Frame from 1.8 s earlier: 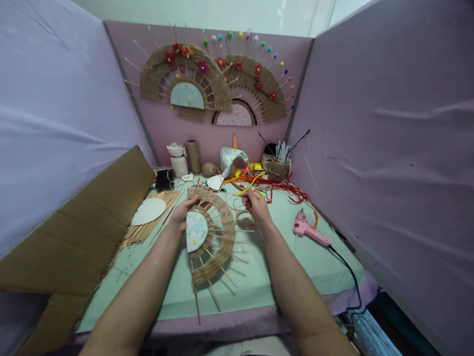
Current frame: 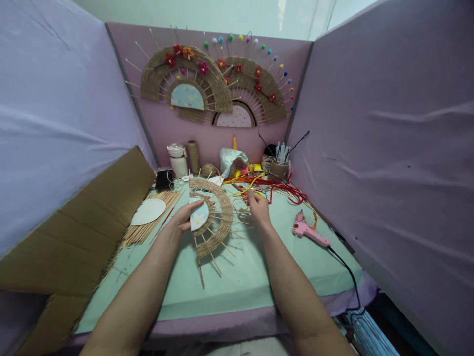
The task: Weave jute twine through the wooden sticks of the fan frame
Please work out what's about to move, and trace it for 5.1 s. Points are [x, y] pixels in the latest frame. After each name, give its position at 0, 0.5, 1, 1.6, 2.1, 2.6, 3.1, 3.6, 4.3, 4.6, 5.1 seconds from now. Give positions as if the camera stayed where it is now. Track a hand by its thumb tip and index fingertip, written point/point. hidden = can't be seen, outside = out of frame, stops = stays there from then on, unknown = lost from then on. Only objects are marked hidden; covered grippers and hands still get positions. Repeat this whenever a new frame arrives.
semicircular jute and wooden stick fan frame: [213, 216] [211, 211] [210, 209] [212, 207] [214, 203] [208, 199] [202, 195] [204, 196] [209, 193] [198, 187] [188, 184]
left hand: [205, 202]/[210, 198] [203, 200]/[206, 197] [200, 198]/[204, 193] [202, 198]/[207, 193] [207, 203]/[210, 195] [202, 200]/[201, 195] [194, 196]/[196, 188] [197, 196]/[198, 186] [210, 205]/[215, 199] [204, 199]/[209, 193] [197, 196]/[201, 189]
right hand: [249, 189]/[245, 201] [253, 188]/[245, 197] [254, 186]/[243, 198] [240, 195]/[237, 202] [244, 192]/[240, 199] [250, 190]/[245, 197] [249, 189]/[242, 196] [239, 194]/[236, 204] stops

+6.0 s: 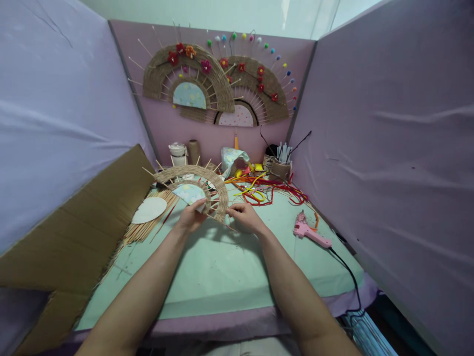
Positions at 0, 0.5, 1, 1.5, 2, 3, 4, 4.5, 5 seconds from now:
semicircular jute and wooden stick fan frame: [196, 184] [189, 183] [177, 181] [166, 181] [177, 182] [208, 195] [198, 188] [192, 183] [195, 185]
strand of jute twine: [228, 211] [229, 206] [227, 207] [225, 210] [221, 215] [237, 211] [257, 171] [220, 213] [228, 209]
left hand: [209, 199]/[215, 194] [208, 199]/[215, 195] [201, 194]/[206, 191] [197, 191]/[201, 186] [197, 191]/[201, 186] [205, 223]/[220, 208] [200, 214]/[213, 199] [202, 202]/[210, 198] [206, 206]/[217, 198]
right hand: [226, 210]/[226, 216] [231, 202]/[230, 211] [233, 200]/[225, 209] [225, 209]/[223, 211] [221, 214]/[217, 217] [229, 210]/[225, 212] [272, 162]/[276, 161] [217, 211]/[210, 210] [226, 208]/[224, 213]

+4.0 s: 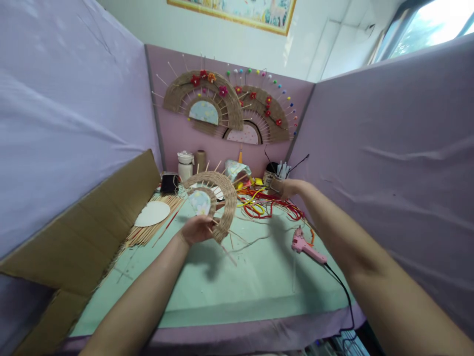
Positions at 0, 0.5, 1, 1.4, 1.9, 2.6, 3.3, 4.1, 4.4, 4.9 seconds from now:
semicircular jute and wooden stick fan frame: [210, 195] [203, 189] [206, 192] [203, 191] [202, 191] [215, 197] [213, 196] [219, 200] [218, 199] [215, 200]
strand of jute twine: [261, 184] [228, 221] [234, 218] [239, 215] [244, 211] [242, 213] [248, 209] [244, 210] [245, 209] [250, 206]
left hand: [210, 220]/[223, 206] [211, 209]/[219, 206] [213, 213]/[224, 206] [210, 211]/[222, 202] [209, 211]/[220, 205] [217, 220]/[233, 207] [211, 219]/[226, 208] [210, 224]/[225, 218] [209, 223]/[223, 217] [206, 223]/[218, 216]
right hand: [275, 177]/[278, 177] [226, 218]/[219, 217] [232, 217]/[230, 221] [238, 213]/[239, 219] [245, 210]/[244, 212] [241, 211]/[240, 215] [250, 207]/[250, 209] [245, 210]/[245, 209] [247, 210]/[247, 208] [252, 207]/[252, 207]

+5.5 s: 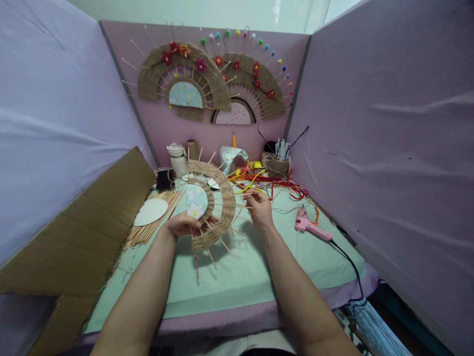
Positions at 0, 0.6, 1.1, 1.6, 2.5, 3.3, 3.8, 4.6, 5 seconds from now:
semicircular jute and wooden stick fan frame: [212, 199] [214, 199] [212, 200] [208, 203] [218, 213] [220, 212] [220, 214] [214, 210] [208, 186]
left hand: [199, 226]/[213, 218] [194, 207]/[215, 209] [203, 201]/[203, 197] [196, 201]/[200, 200] [206, 212]/[212, 203] [203, 207]/[210, 206] [211, 207]/[212, 189] [223, 211]/[220, 200] [216, 200]/[214, 196]

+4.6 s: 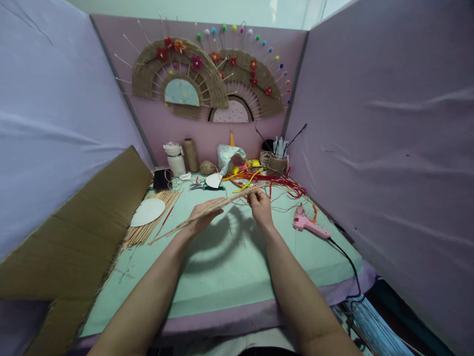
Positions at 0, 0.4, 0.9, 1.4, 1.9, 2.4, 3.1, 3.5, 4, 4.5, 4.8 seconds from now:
semicircular jute and wooden stick fan frame: [211, 210] [205, 185] [192, 176] [191, 175] [191, 176] [188, 175] [192, 178] [189, 181] [173, 178] [175, 180] [186, 181]
strand of jute twine: [250, 194] [247, 192] [249, 190] [249, 189] [241, 195] [239, 195] [231, 204] [233, 202] [235, 199] [223, 210] [229, 206]
left hand: [220, 211]/[218, 199] [213, 200]/[211, 196] [190, 188]/[188, 187] [189, 188]/[187, 186] [190, 188]/[188, 186] [187, 187]/[185, 186] [191, 189]/[190, 187] [202, 193]/[207, 185] [194, 189]/[197, 182] [191, 188]/[193, 180] [196, 191]/[204, 185]
right hand: [249, 191]/[248, 195] [248, 191]/[247, 199] [251, 189]/[250, 191] [254, 188]/[249, 193] [244, 192]/[238, 198] [243, 193]/[238, 197] [231, 202]/[229, 209] [233, 199]/[229, 203] [236, 198]/[236, 204] [225, 213]/[220, 212] [229, 205]/[229, 212]

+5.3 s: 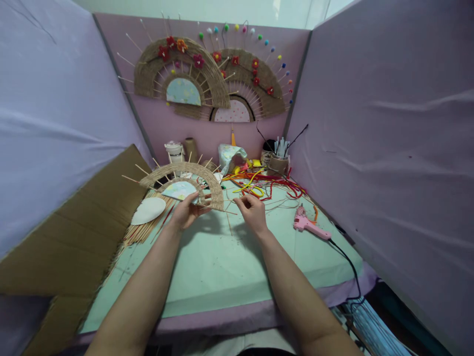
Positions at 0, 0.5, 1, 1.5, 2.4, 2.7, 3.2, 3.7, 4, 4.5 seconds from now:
semicircular jute and wooden stick fan frame: [185, 179] [189, 180] [194, 182] [196, 184] [199, 194] [204, 200] [203, 198] [204, 199] stops
strand of jute twine: [233, 201] [234, 201] [233, 201] [233, 201] [234, 201] [233, 203] [235, 200] [242, 194] [243, 194] [234, 200]
left hand: [199, 193]/[205, 188] [200, 196]/[206, 193] [200, 197]/[208, 192] [196, 201]/[204, 199] [193, 208]/[199, 207] [194, 215]/[200, 217] [192, 214]/[196, 216] [194, 215]/[198, 216] [194, 218]/[200, 220] [194, 215]/[203, 213]
right hand: [236, 199]/[239, 206] [236, 199]/[236, 204] [234, 200]/[234, 204] [234, 200]/[235, 204] [235, 199]/[236, 203] [233, 201]/[236, 206] [236, 198]/[240, 204] [245, 195]/[244, 196] [246, 193]/[246, 197] [234, 199]/[230, 202]

